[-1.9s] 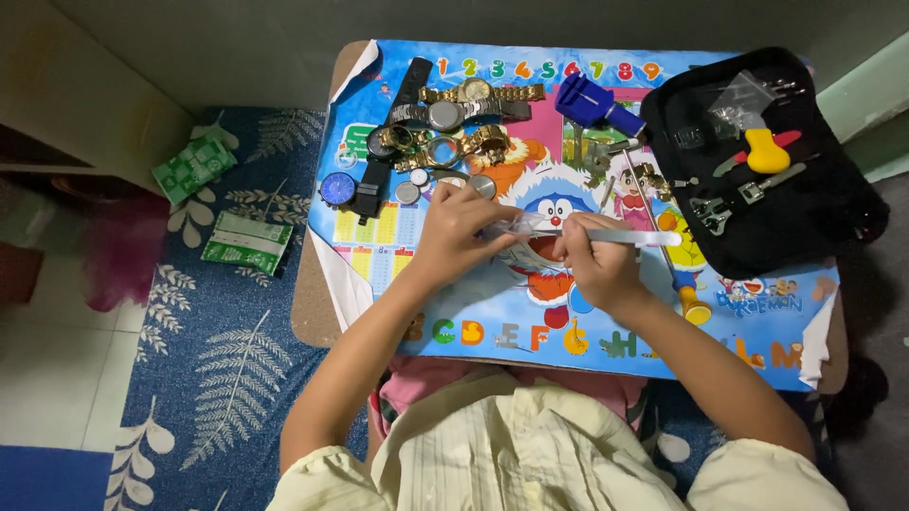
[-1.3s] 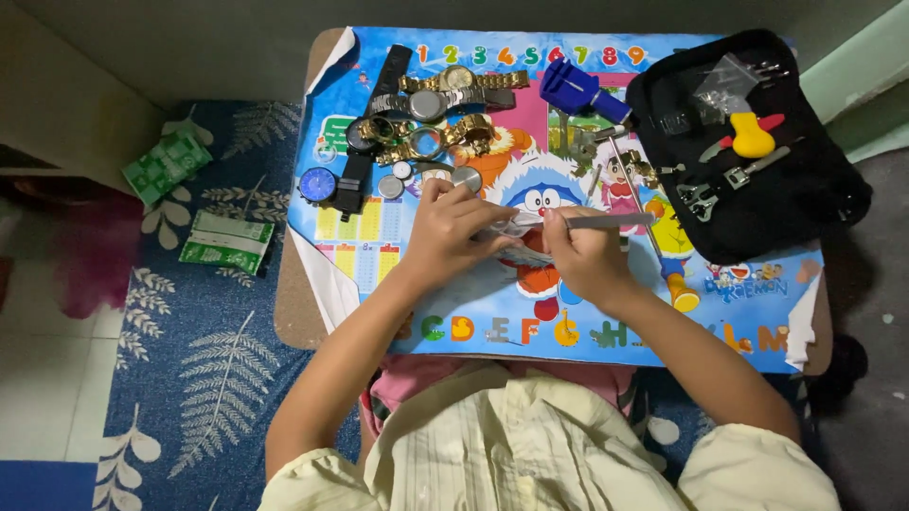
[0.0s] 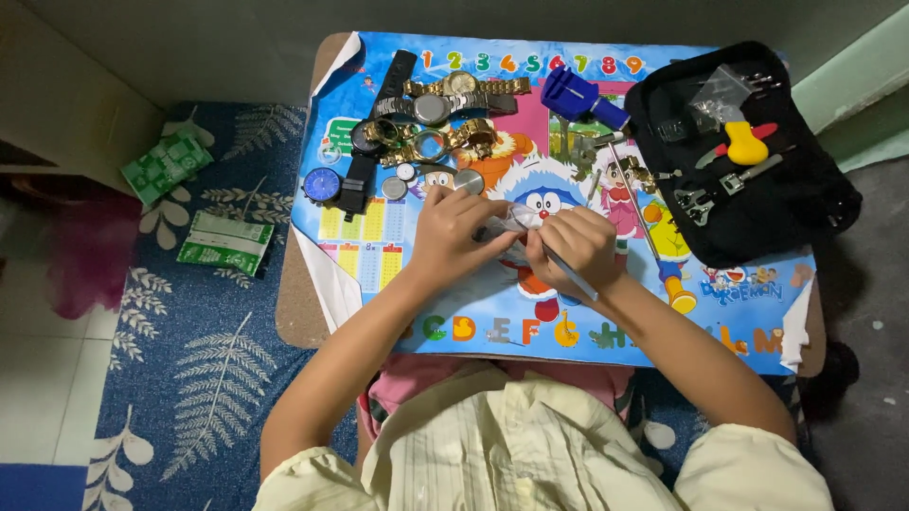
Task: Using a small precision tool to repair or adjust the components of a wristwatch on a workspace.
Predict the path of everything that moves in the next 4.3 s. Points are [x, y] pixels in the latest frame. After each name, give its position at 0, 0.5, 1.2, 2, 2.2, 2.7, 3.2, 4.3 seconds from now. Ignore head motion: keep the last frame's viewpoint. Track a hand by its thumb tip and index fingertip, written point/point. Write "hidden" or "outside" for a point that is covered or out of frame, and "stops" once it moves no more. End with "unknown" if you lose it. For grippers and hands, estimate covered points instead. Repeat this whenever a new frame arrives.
metal tweezers: [560, 261] [561, 258] [568, 229] [595, 220] [624, 217] [603, 227] [608, 222] [548, 240]
right hand: [527, 230]/[549, 248] [528, 228]/[551, 248] [542, 207]/[550, 243] [561, 202]/[561, 232] [583, 199]/[584, 239] [570, 206]/[586, 245] [572, 203]/[577, 244] [519, 235]/[545, 255]

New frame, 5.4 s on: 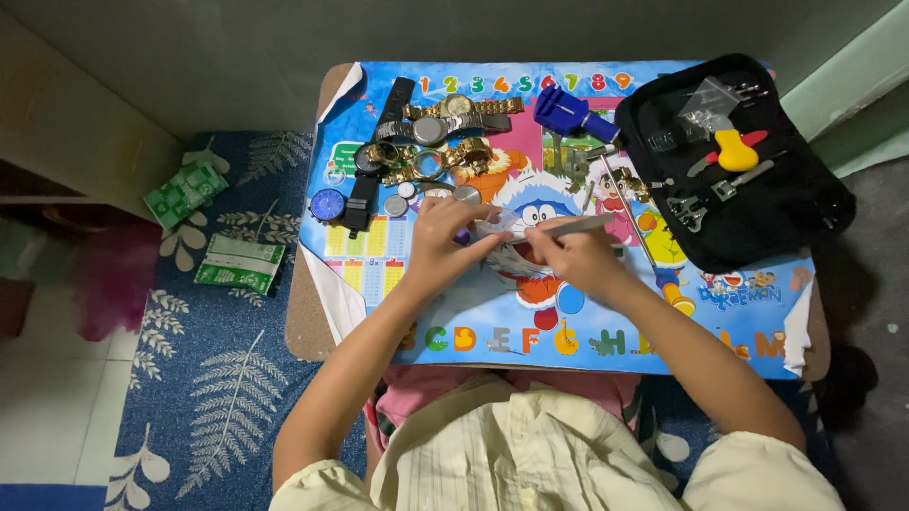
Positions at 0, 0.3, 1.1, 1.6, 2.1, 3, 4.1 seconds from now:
metal tweezers: [562, 230] [598, 202] [599, 192] [589, 196] [549, 245] stops
right hand: [530, 234]/[544, 268] [561, 202]/[562, 244] [566, 190]/[568, 232] [558, 185]/[566, 223] [513, 236]/[544, 258] [512, 242]/[534, 264] [518, 231]/[534, 261]

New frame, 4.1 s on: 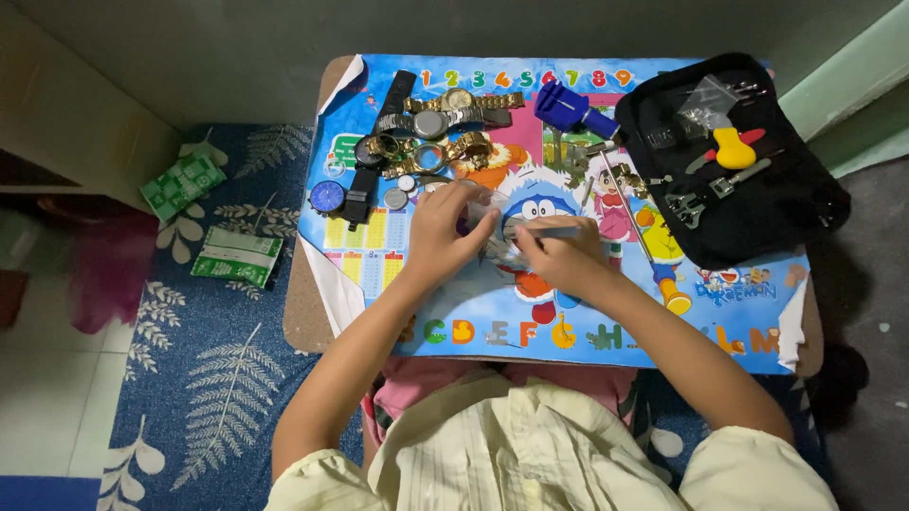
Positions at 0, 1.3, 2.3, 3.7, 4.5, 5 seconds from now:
metal tweezers: [544, 233] [576, 226] [568, 226] [549, 235] [590, 225] [574, 226]
small clear plastic bag with watch part: [483, 214] [482, 207] [479, 211] [500, 233] [490, 212] [502, 222]
left hand: [502, 212]/[490, 196] [500, 213]/[489, 198] [494, 206]/[492, 181] [496, 220]/[497, 229] [501, 216]/[504, 221] [514, 225]/[512, 213]
right hand: [519, 222]/[534, 252] [542, 207]/[557, 246] [535, 209]/[557, 244] [515, 226]/[529, 249] [541, 208]/[563, 244] [538, 210]/[556, 250]

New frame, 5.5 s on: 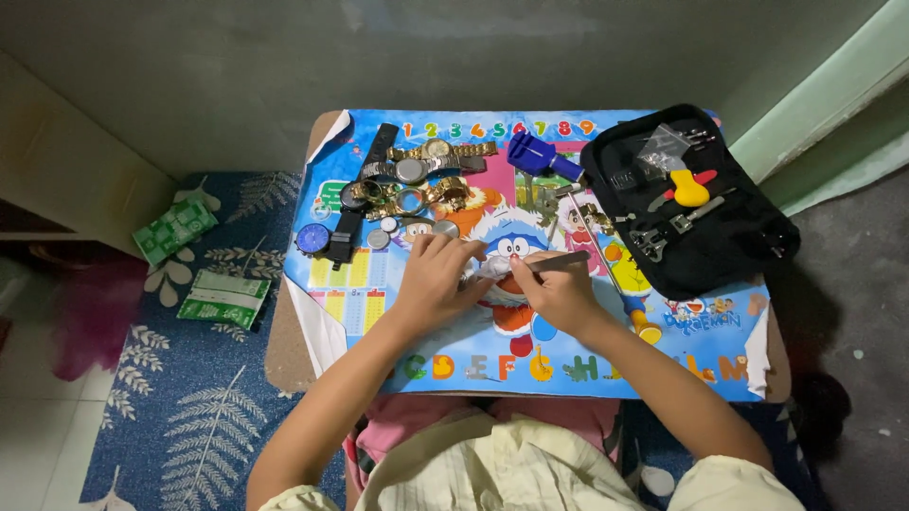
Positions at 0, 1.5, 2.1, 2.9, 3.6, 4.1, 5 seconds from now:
metal tweezers: [545, 264] [549, 249] [549, 244] [548, 243] [547, 243] stops

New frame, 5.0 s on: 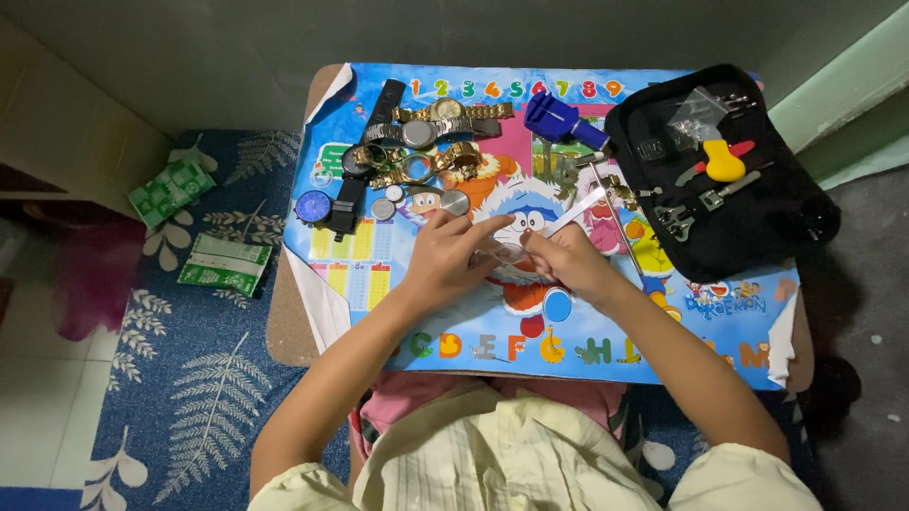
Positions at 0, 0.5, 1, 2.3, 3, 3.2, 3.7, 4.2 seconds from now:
metal tweezers: [560, 223] [559, 218] [562, 215] [563, 214] [562, 216] [563, 217] [568, 212] [593, 208]
right hand: [523, 240]/[549, 277] [524, 233]/[543, 271] [530, 226]/[547, 266] [526, 233]/[549, 273] [529, 229]/[552, 264] [530, 230]/[553, 265] [527, 219]/[553, 256] [554, 224]/[574, 257]

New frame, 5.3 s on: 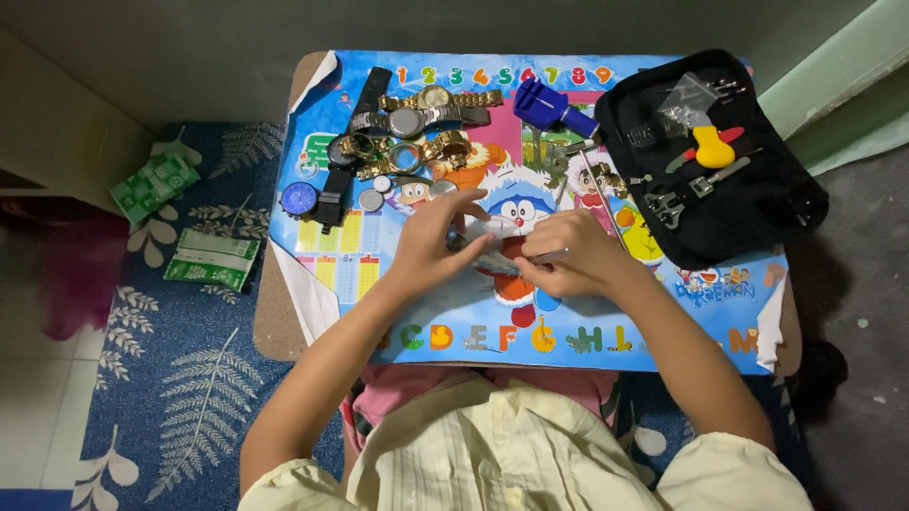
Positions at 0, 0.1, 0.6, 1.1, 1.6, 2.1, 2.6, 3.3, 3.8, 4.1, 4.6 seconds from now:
metal tweezers: [541, 258] [541, 259] [578, 237] [577, 239] [583, 241] [544, 257] [551, 246] [544, 237] [551, 252] [576, 249] [570, 249]
small clear plastic bag with watch part: [483, 230] [483, 230] [485, 228] [488, 229] [486, 229] [486, 230] [459, 228] [452, 225] [455, 232] [465, 229] [467, 233]
left hand: [490, 235]/[485, 191] [489, 237]/[485, 191] [488, 237]/[484, 192] [490, 238]/[489, 194] [490, 240]/[489, 194] [490, 238]/[488, 196] [471, 221]/[467, 192] [465, 220]/[464, 211] [468, 226]/[466, 229] [475, 231]/[472, 228] [481, 233]/[474, 227]
right hand: [522, 251]/[560, 266] [523, 248]/[560, 267] [550, 198]/[575, 229] [525, 213]/[559, 248] [536, 229]/[572, 262] [521, 249]/[563, 269] [522, 238]/[564, 263] [516, 233]/[540, 250] [512, 232]/[540, 256] [531, 219]/[557, 251] [521, 224]/[551, 253]

